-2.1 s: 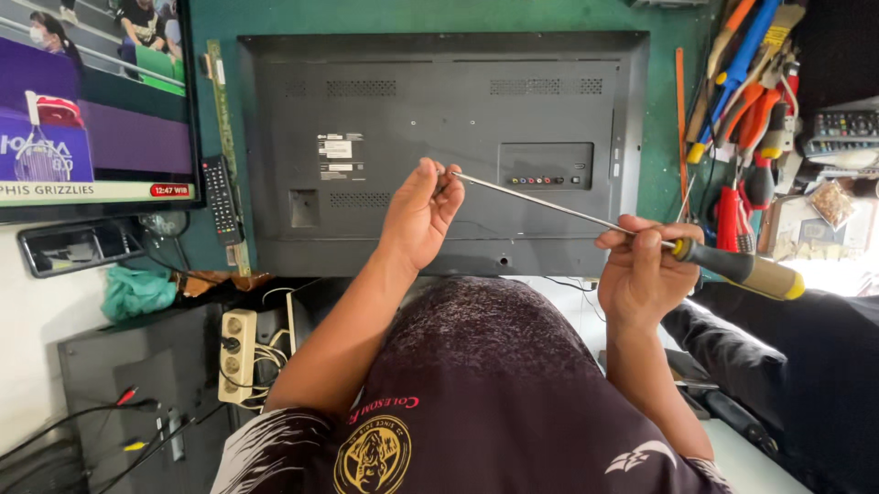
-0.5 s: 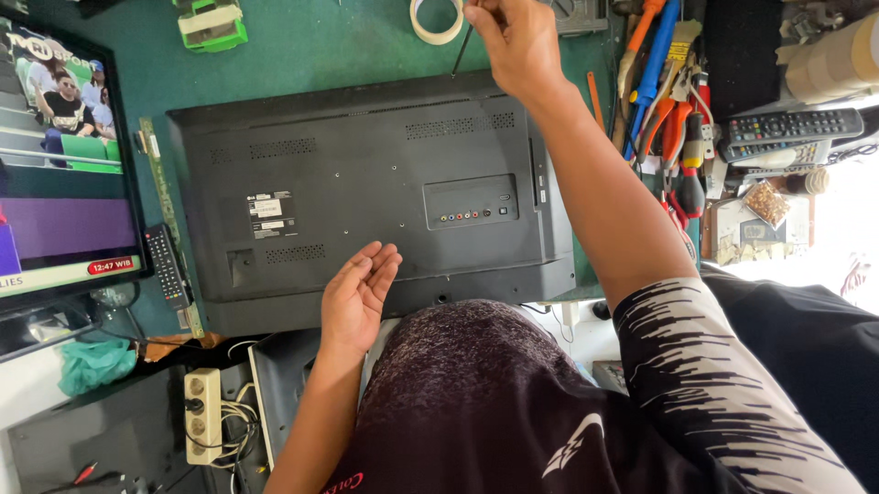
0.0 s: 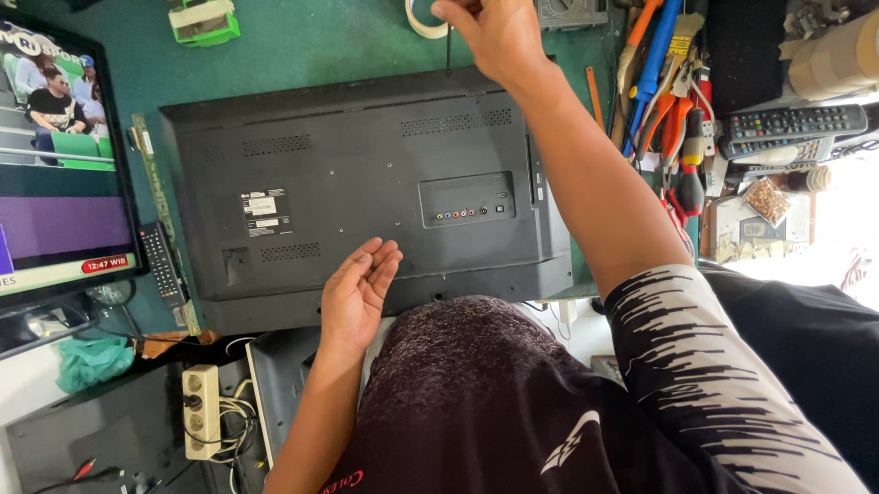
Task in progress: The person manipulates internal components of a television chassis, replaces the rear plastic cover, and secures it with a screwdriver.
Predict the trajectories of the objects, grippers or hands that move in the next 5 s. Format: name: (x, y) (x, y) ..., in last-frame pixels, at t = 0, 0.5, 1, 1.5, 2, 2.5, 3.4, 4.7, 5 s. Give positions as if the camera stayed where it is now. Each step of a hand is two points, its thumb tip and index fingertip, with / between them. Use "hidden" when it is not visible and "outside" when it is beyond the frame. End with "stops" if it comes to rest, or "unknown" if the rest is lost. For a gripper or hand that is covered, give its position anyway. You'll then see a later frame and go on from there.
long screwdriver with yellow and black handle: (449, 38) (448, 43) (459, 18) outside outside (636, 111) (670, 243) (347, 187) (245, 206)
left hand: (368, 266)/(380, 252) (366, 267)/(379, 253) (369, 265)/(377, 254) (374, 266)/(382, 257) (361, 265)/(368, 263) (361, 227)/(366, 211) (397, 202)/(409, 197) (346, 324)/(351, 299) (294, 347)/(304, 325)
right hand: (437, 10)/(460, 23) (436, 18)/(444, 21) (435, 10)/(447, 14) (441, 8)/(467, 20) outside/(462, 10) (576, 113)/(601, 110) (616, 237)/(637, 239) (322, 221)/(325, 225) (232, 241)/(243, 249)

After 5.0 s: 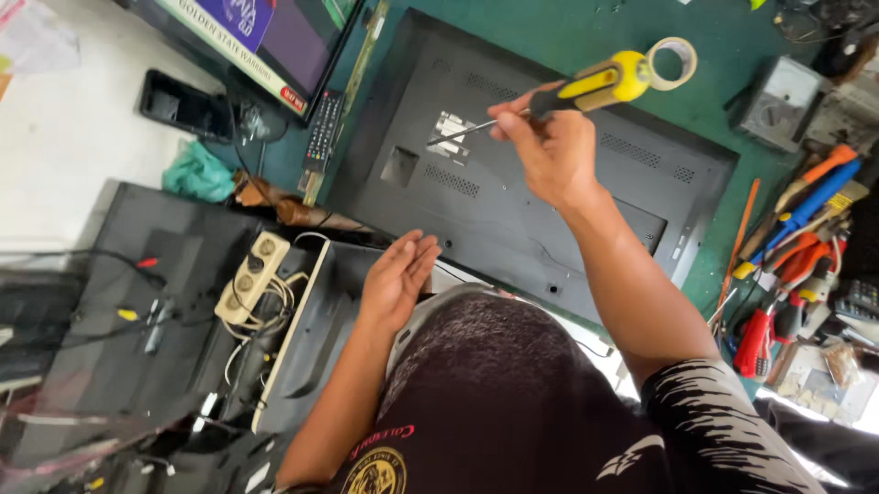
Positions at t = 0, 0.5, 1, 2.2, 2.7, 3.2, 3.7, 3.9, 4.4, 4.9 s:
long screwdriver with yellow and black handle: (547, 102) (867, 193) outside outside outside (867, 112) outside outside outside outside
left hand: (413, 254)/(421, 243) (391, 244)/(396, 232) (475, 247)/(477, 234) (484, 242)/(485, 233) (476, 234)/(480, 232) (477, 233)/(481, 232) (485, 228)/(486, 228) (523, 208)/(526, 205) (654, 179)/(658, 185) (658, 204)/(660, 208)
right hand: (511, 122)/(503, 135) (810, 176)/(813, 182) outside (848, 114)/(850, 120) (846, 113)/(851, 114) (837, 120)/(840, 143) (874, 131)/(873, 137) outside outside outside

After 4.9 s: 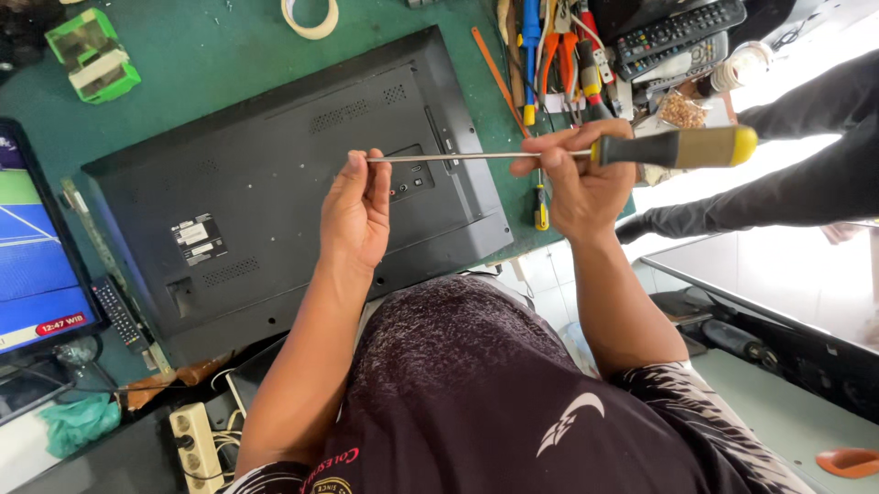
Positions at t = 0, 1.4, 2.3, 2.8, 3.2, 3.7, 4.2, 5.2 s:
long screwdriver with yellow and black handle: (611, 151) (490, 72) (509, 78) (569, 114) (565, 280) (560, 317) (525, 297) (437, 240)
left hand: (353, 165)/(364, 162) (381, 273)/(357, 236) (391, 277)/(365, 237) (352, 246)/(343, 232) (227, 54)/(239, 53) outside (145, 8)/(161, 9) (258, 312)/(269, 308)
right hand: (548, 155)/(575, 151) (477, 94)/(494, 97) (482, 105)/(505, 107) (533, 114)/(535, 114) (536, 249)/(545, 254) (590, 332)/(588, 328) (535, 297)/(545, 301) (403, 253)/(414, 246)

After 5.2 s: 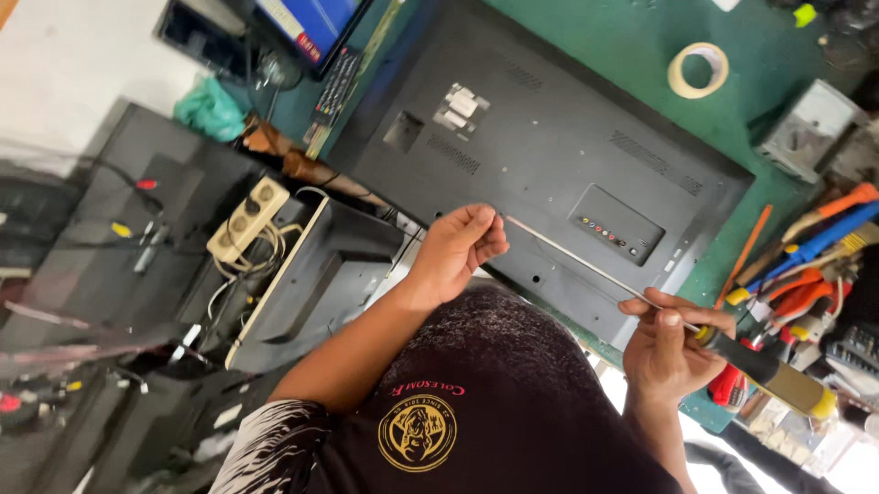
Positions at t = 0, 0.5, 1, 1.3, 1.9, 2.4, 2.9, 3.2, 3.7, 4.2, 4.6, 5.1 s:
long screwdriver with yellow and black handle: (717, 342) (649, 288) (549, 194) (502, 127) outside outside outside outside outside outside outside outside
left hand: (488, 222)/(494, 227) (439, 187)/(448, 196) (402, 133)/(410, 144) (383, 107)/(389, 122) (423, 117)/(393, 73) (422, 119)/(393, 75) (423, 121)/(394, 79) (422, 120)/(394, 76) (422, 121)/(393, 76) (417, 62)/(399, 29) outside outside
right hand: (672, 318)/(679, 322) (603, 273)/(610, 277) (505, 192)/(514, 187) (449, 145)/(467, 125) outside outside outside outside outside outside outside outside

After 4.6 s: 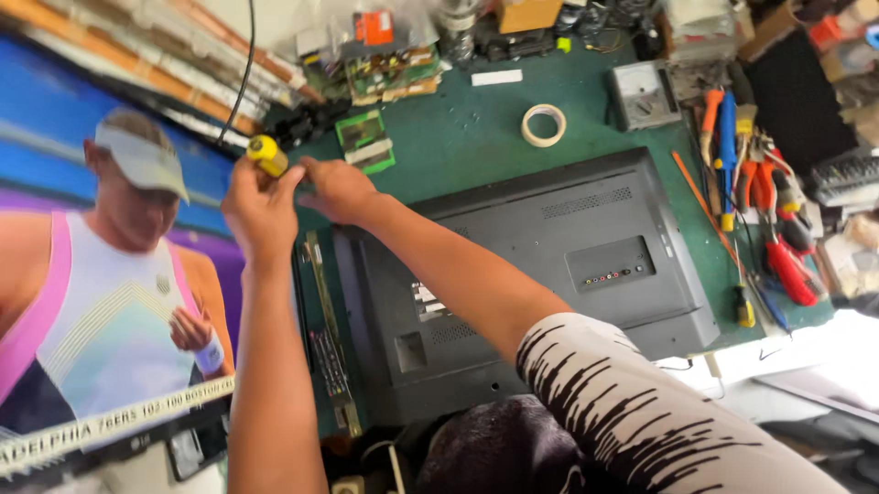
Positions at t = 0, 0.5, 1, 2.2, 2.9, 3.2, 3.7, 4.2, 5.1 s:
long screwdriver with yellow and black handle: (272, 165) (239, 150) hidden (270, 155) (255, 156) (297, 163) (579, 254) (784, 317) (842, 318)
left hand: (304, 169)/(258, 154) (275, 174)/(261, 188) (274, 167)/(264, 162) (308, 162)/(292, 166) (293, 161)/(275, 144) (315, 200)/(321, 190) (494, 339)/(498, 318) (399, 343)/(385, 338) (387, 339)/(352, 335)
right hand: (295, 194)/(293, 166) (201, 158)/(199, 132) (222, 141)/(226, 142) (247, 153)/(250, 106) (233, 150)/(229, 112) (286, 128)/(328, 135) (555, 274)/(556, 276) (752, 316)/(758, 318) (809, 313)/(817, 315)

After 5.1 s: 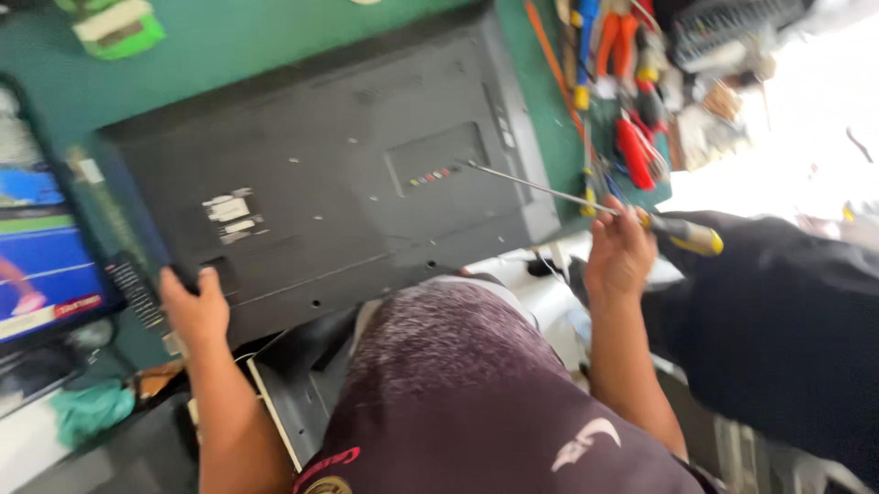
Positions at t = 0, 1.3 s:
long screwdriver with yellow and black handle: (654, 224) (614, 270)
left hand: (206, 276)/(166, 274) outside
right hand: (626, 219)/(635, 221) (622, 265)/(598, 258)

